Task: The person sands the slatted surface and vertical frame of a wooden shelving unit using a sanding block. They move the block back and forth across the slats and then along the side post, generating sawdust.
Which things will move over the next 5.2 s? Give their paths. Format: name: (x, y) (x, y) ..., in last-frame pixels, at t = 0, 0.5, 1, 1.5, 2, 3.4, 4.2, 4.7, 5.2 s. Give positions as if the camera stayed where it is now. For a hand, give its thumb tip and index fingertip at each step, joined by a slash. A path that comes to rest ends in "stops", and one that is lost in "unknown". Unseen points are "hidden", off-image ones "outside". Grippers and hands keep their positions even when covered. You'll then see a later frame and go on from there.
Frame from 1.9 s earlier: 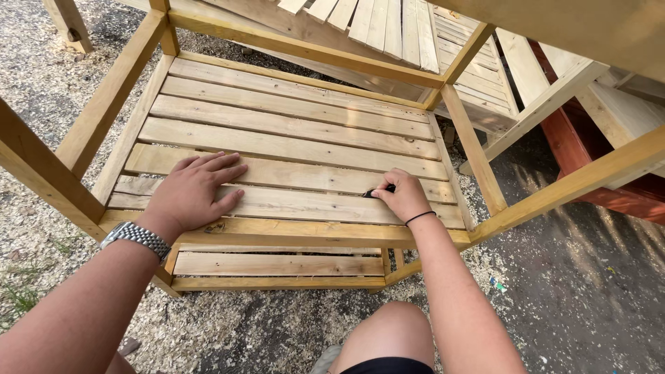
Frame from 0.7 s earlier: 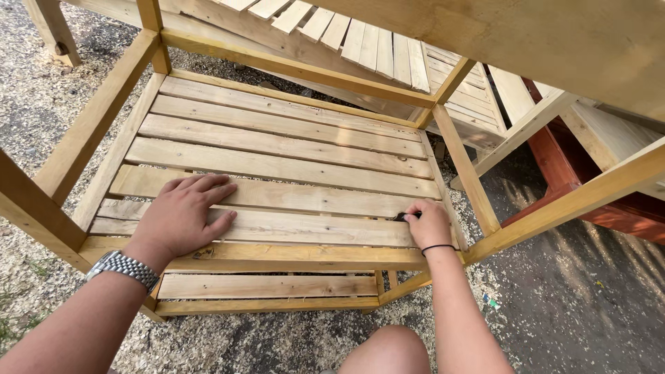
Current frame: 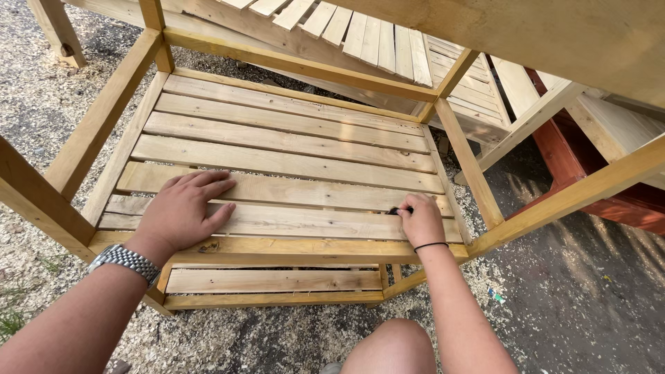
folded black sandpaper: (400, 211) (406, 211) (386, 186) (402, 188) (387, 186) (392, 184) (393, 193) (372, 192) (373, 187)
right hand: (400, 212)/(405, 211) (407, 210)/(412, 210) (389, 187)/(396, 188) (412, 188)/(407, 188) (401, 188)/(395, 187) (391, 183)/(392, 186) (392, 203)/(394, 189) (373, 201)/(374, 193) (375, 200)/(371, 189)

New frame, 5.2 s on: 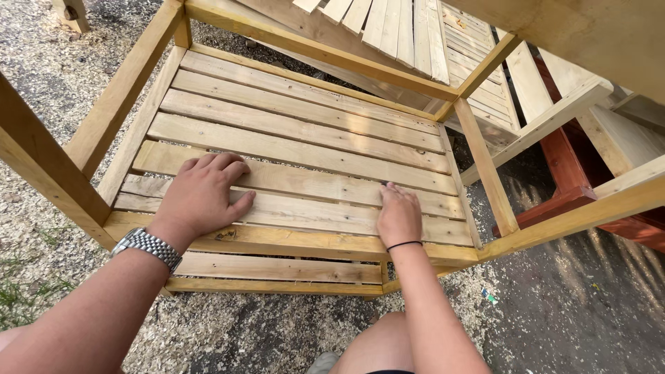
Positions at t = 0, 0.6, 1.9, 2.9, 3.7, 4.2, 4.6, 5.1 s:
folded black sandpaper: (386, 185) (366, 184) (462, 190) (452, 199) (451, 188) (454, 194) stops
right hand: (387, 199)/(383, 187) (378, 206)/(371, 192) (479, 193)/(472, 188) (461, 204)/(454, 202) (454, 206)/(453, 179) (455, 208)/(452, 185) (443, 208)/(455, 196) (441, 207)/(462, 195)

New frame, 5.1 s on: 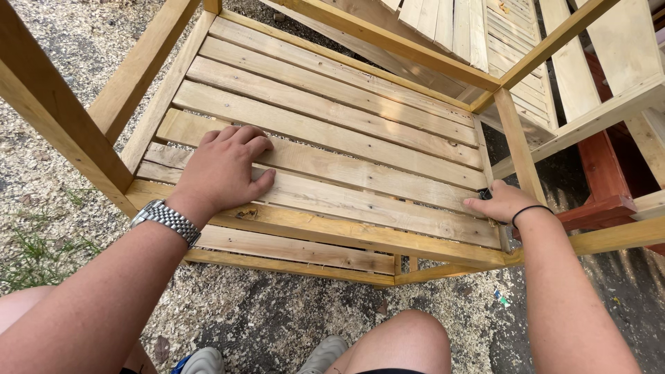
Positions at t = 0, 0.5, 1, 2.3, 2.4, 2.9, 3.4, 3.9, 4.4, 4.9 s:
folded black sandpaper: (485, 194) (483, 195) (464, 195) hidden hidden (485, 195) (479, 199) (482, 199) (465, 191) (408, 181)
right hand: (469, 206)/(493, 196) (492, 203)/(491, 191) (452, 201)/(470, 191) (493, 184)/(488, 190) (492, 185)/(487, 191) (487, 206)/(488, 186) (489, 207)/(479, 192) (485, 208)/(477, 193) (455, 204)/(455, 185) (414, 210)/(407, 190)

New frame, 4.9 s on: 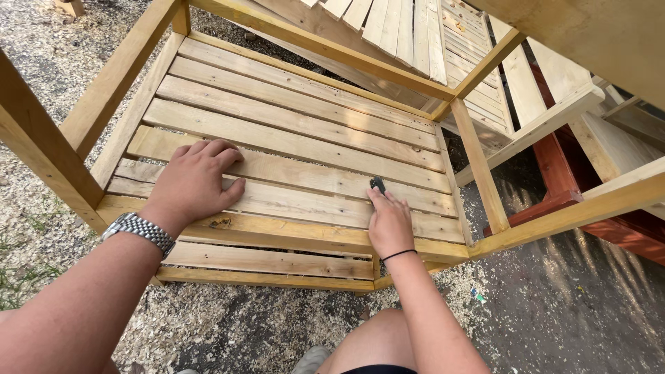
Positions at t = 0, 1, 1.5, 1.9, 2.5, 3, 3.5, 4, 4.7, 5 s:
folded black sandpaper: (377, 186) (328, 168) (275, 169) (259, 149) (316, 151) (336, 164) (301, 162) (242, 148) (243, 149) (173, 133)
left hand: (240, 183)/(236, 159) (245, 180)/(237, 161) (252, 171)/(245, 133) (240, 154)/(233, 151) (236, 150)/(233, 123) (219, 140)/(226, 124) (198, 131)/(211, 121) (210, 157)/(213, 141) (91, 120)/(115, 118) (66, 118)/(113, 125)
right hand: (384, 213)/(377, 195) (324, 187)/(316, 175) (291, 174)/(290, 161) (286, 177)/(300, 157) (314, 168)/(312, 157) (336, 174)/(334, 166) (301, 183)/(303, 162) (236, 171)/(242, 153) (232, 168)/(234, 146) (164, 162)/(164, 142)

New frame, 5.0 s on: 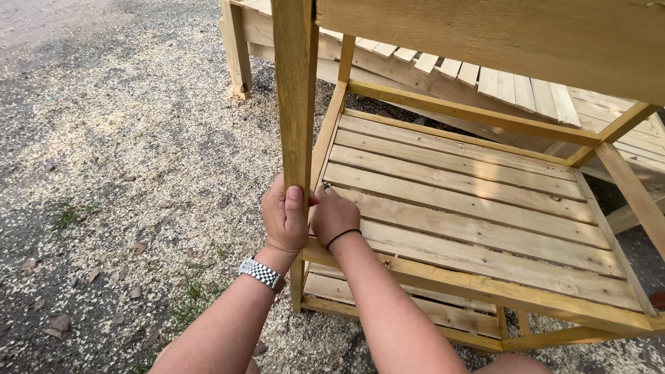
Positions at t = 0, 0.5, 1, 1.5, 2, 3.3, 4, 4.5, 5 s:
folded black sandpaper: (326, 187) (325, 202) (328, 186) (359, 192) (369, 195) (356, 221) (320, 207) (317, 218) (315, 232)
left hand: (295, 186)/(308, 187) (294, 185)/(307, 172) (295, 187)/(309, 179) (297, 185)/(310, 183) (298, 185)/(310, 181) (297, 184)/(308, 173) (293, 189)/(305, 170) (293, 188)/(302, 180) (295, 185)/(306, 177)
right hand: (319, 210)/(318, 194) (328, 214)/(323, 207) (331, 212)/(324, 195) (360, 210)/(358, 189) (367, 214)/(368, 195) (353, 240)/(348, 220) (316, 229)/(315, 222) (317, 240)/(313, 222) (320, 251)/(311, 236)

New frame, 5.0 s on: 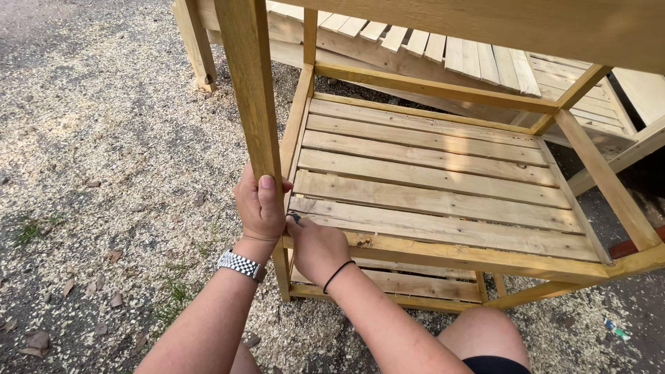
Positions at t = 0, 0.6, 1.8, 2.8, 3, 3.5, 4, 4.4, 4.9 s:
folded black sandpaper: (294, 218) hidden (440, 213) (458, 219) (385, 188) (296, 168) (306, 163) (296, 197) (310, 170)
left hand: (267, 172)/(279, 164) (266, 183)/(281, 182) (285, 167)/(281, 179) (319, 190)/(312, 196) (266, 193)/(293, 177) (278, 186)/(304, 174) (282, 188)/(300, 181) (280, 189)/(296, 182) (292, 157)/(298, 157)
right hand: (300, 236)/(291, 222) (295, 180)/(297, 183) (443, 225)/(445, 209) (452, 215)/(455, 210) (382, 193)/(384, 185) (308, 180)/(289, 163) (308, 176)/(295, 155) (325, 217)/(300, 200) (319, 167)/(315, 150)

